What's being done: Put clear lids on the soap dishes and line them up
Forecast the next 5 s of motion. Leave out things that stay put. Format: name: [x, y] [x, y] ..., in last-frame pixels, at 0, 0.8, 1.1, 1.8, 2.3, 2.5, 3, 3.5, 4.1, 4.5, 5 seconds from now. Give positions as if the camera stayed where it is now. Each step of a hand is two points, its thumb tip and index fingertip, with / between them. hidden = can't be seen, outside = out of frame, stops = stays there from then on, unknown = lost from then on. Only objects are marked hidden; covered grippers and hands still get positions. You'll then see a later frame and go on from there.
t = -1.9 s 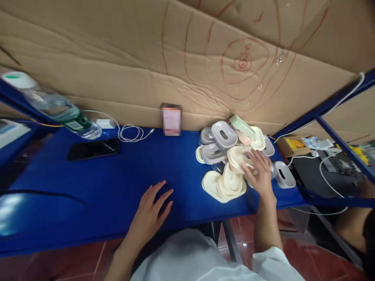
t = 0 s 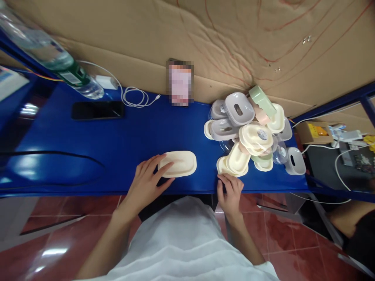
cream oval tray: [178, 163] [166, 158] [159, 157] [159, 157] hidden hidden hidden hidden hidden hidden hidden
gray slotted soap dish: [224, 130] [224, 130] [224, 130] [219, 136] [165, 155] [165, 157] [163, 167] [154, 166] [153, 166] [155, 167] [156, 168]
clear lid with sticker: [261, 135] [261, 135] [261, 135] [261, 135] [261, 135] [261, 135] [261, 135] [261, 135] [261, 135] [261, 135] [200, 146]
cream oval tray: [226, 166] [206, 163] stops
cream oval tray: [238, 158] [226, 160] [228, 162] [229, 164] [227, 169] stops
cream oval tray: [255, 137] [255, 137] [255, 137] [255, 137] [246, 151] [243, 150] [238, 152] stops
left hand: [170, 175]/[173, 163] [161, 172]/[160, 159] [192, 164]/[198, 151] [209, 149]/[212, 142] [156, 174]/[163, 162] [156, 175]/[163, 165] [161, 182]/[158, 178] [158, 181]/[152, 172] [153, 178]/[147, 159] [152, 181]/[144, 158] [153, 179]/[143, 155]
right hand: [220, 183]/[217, 177] [222, 176]/[219, 169] [224, 175]/[223, 168] [228, 176]/[227, 170] [241, 174]/[252, 166] [239, 168]/[251, 159] [184, 180]/[175, 171] [173, 181]/[164, 173] [179, 178]/[171, 174] [226, 167]/[221, 159] [201, 159]/[200, 141]

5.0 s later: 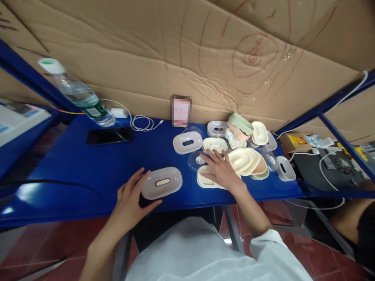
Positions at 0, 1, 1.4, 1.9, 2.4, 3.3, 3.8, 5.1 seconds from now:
gray slotted soap dish: [162, 183] [171, 174] [173, 175] [171, 174] [149, 172] [101, 168] stops
gray slotted soap dish: [187, 142] [187, 142] [187, 142] [187, 142] [187, 142] [174, 158] [184, 179] [138, 172]
clear lid with sticker: [200, 160] [169, 172] [173, 173] [170, 173] [147, 171] [95, 167] stops
clear lid with sticker: [192, 131] [192, 131] [192, 131] [192, 131] [192, 131] [192, 131] [192, 131] [175, 152]
cream oval tray: [207, 177] [207, 177] [207, 177] [207, 177] [206, 175] [184, 181] hidden hidden
left hand: [158, 195]/[150, 172] [169, 190]/[159, 164] [169, 189]/[161, 164] [167, 189]/[159, 167] unknown
right hand: [202, 172]/[199, 155] [190, 182]/[169, 175] [187, 184]/[165, 179] [178, 189]/[167, 174] [191, 199]/[193, 177] [193, 194]/[192, 175] [200, 188]/[192, 181] [170, 180]/[162, 165]

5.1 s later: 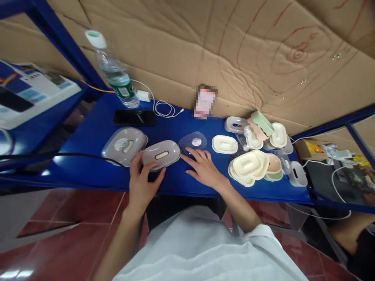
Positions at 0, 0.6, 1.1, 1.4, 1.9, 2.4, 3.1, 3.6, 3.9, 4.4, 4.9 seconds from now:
gray slotted soap dish: [161, 155] [175, 162] [176, 164] [177, 165] [177, 168] [178, 168] [178, 167] [179, 167] [178, 169] [179, 167] [182, 160]
clear lid with sticker: [194, 142] [203, 155] [177, 162] [178, 164] [179, 167] [179, 166] [179, 166] [181, 166] [180, 167] [179, 167] [181, 159]
left hand: [163, 169]/[158, 164] [169, 174]/[161, 161] [171, 178]/[161, 155] [171, 180]/[167, 159] [172, 182]/[166, 162] [173, 182]/[167, 164] [173, 183]/[168, 162] [174, 183]/[170, 161] [175, 184]/[170, 163] [175, 181]/[169, 162] [176, 175]/[171, 156]
right hand: [188, 167]/[182, 152] [203, 166]/[199, 156] [182, 175]/[171, 169] [185, 176]/[169, 171] [188, 177]/[169, 177] [184, 179]/[176, 169] [187, 180]/[178, 174] [190, 179]/[183, 170] [189, 180]/[182, 171] [186, 178]/[179, 165] [188, 170]/[181, 158]

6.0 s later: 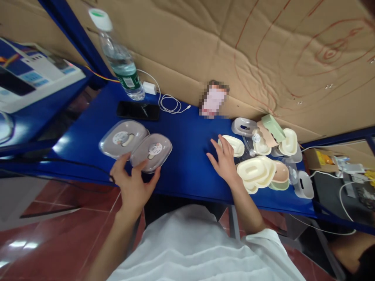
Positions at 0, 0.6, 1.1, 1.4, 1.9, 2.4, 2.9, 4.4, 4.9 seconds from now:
gray slotted soap dish: [151, 154] [142, 144] stops
gray slotted soap dish: [244, 126] [244, 126] [244, 126] [244, 126] [244, 126] [243, 125] [232, 127] [174, 197] [182, 173]
clear lid with sticker: [154, 151] [144, 139] stops
cream oval tray: [232, 146] [209, 146] [192, 152] [192, 159] [186, 155] [190, 156] [191, 157] [176, 170] hidden
cream oval tray: [253, 171] [253, 171] [253, 171] [250, 171] [219, 149] [204, 146] stops
left hand: [157, 169]/[149, 159] [180, 168]/[180, 155] [188, 170]/[187, 165] [184, 171]/[186, 168] [181, 169]/[181, 166] [182, 170]/[185, 167] [183, 169]/[185, 167] [161, 187]/[169, 177] [168, 186]/[164, 167]
right hand: [209, 154]/[210, 139] [203, 161]/[201, 149] [217, 152]/[220, 141] [238, 172]/[239, 161] [213, 163]/[210, 151] [236, 131]/[231, 127] [228, 135]/[228, 130] [173, 219]/[164, 216] [184, 187]/[175, 185]

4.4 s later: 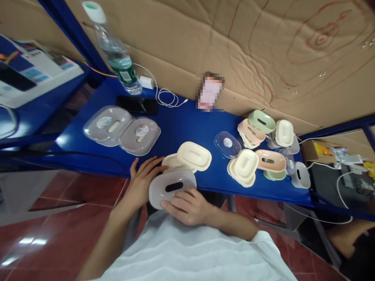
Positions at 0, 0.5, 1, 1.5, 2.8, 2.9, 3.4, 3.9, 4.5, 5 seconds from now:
gray slotted soap dish: [172, 187] [178, 165] [178, 161] [182, 161] [188, 166] [190, 167] [191, 169] [192, 169] [186, 167] [175, 151]
clear lid with sticker: [227, 144] [227, 144] [227, 144] [227, 144] [228, 143] [227, 143] [191, 167] [193, 168] [187, 165] [174, 149]
cream oval tray: [194, 156] [194, 156] [194, 156] [194, 156] [194, 156] [194, 156] [194, 156] [194, 156] [194, 156] [206, 147]
left hand: [159, 179]/[167, 169] [166, 177]/[162, 159] [170, 176]/[167, 157] [173, 176]/[176, 162] [179, 179]/[181, 168] [181, 179]/[179, 160] [183, 179]/[180, 153] [183, 178]/[184, 158] [180, 180]/[179, 158] [173, 164]/[163, 149]
right hand: [171, 207]/[163, 205] [181, 178]/[173, 175] [178, 177]/[170, 173] [188, 175]/[184, 165] [224, 153]/[229, 139] [222, 158]/[224, 143] [198, 182]/[189, 172] [198, 184]/[192, 174] [192, 181]/[185, 167] [203, 168]/[202, 153]

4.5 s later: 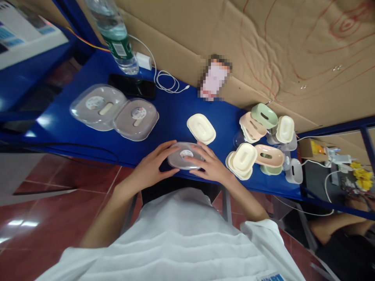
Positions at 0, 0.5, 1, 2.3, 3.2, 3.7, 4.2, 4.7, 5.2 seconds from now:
gray slotted soap dish: [185, 156] [173, 139] [174, 137] [163, 117] stops
clear lid with sticker: [186, 155] [173, 137] [173, 135] [162, 113] stops
cream oval tray: [238, 168] [238, 168] [238, 168] [232, 160] [238, 156] stops
cream oval tray: [201, 129] [206, 137] [210, 133] [194, 148] [198, 152] hidden hidden hidden hidden
cream oval tray: [244, 158] [244, 158] [244, 158] [242, 152] [210, 125] stops
pink slotted soap dish: [268, 155] [268, 155] [268, 155] [268, 155] [221, 149] [198, 152] [185, 152] [194, 154] [195, 152]
clear lid with sticker: [240, 140] [240, 140] [240, 140] [240, 140] [240, 140] [240, 140] [240, 140] [240, 139] [223, 134]
left hand: [178, 169]/[178, 147] [171, 152]/[161, 136] [173, 151]/[164, 133] [193, 165]/[190, 158] [187, 164]/[196, 150] [189, 166]/[195, 158] [176, 168]/[185, 160] [183, 166]/[191, 158] [184, 165]/[193, 156]
right hand: [190, 171]/[184, 156] [201, 158]/[202, 143] [186, 144]/[182, 124] [227, 166]/[232, 154] [220, 165]/[216, 157] [208, 163]/[204, 151] [194, 165]/[186, 157] [241, 144]/[242, 138] [229, 144]/[221, 127]

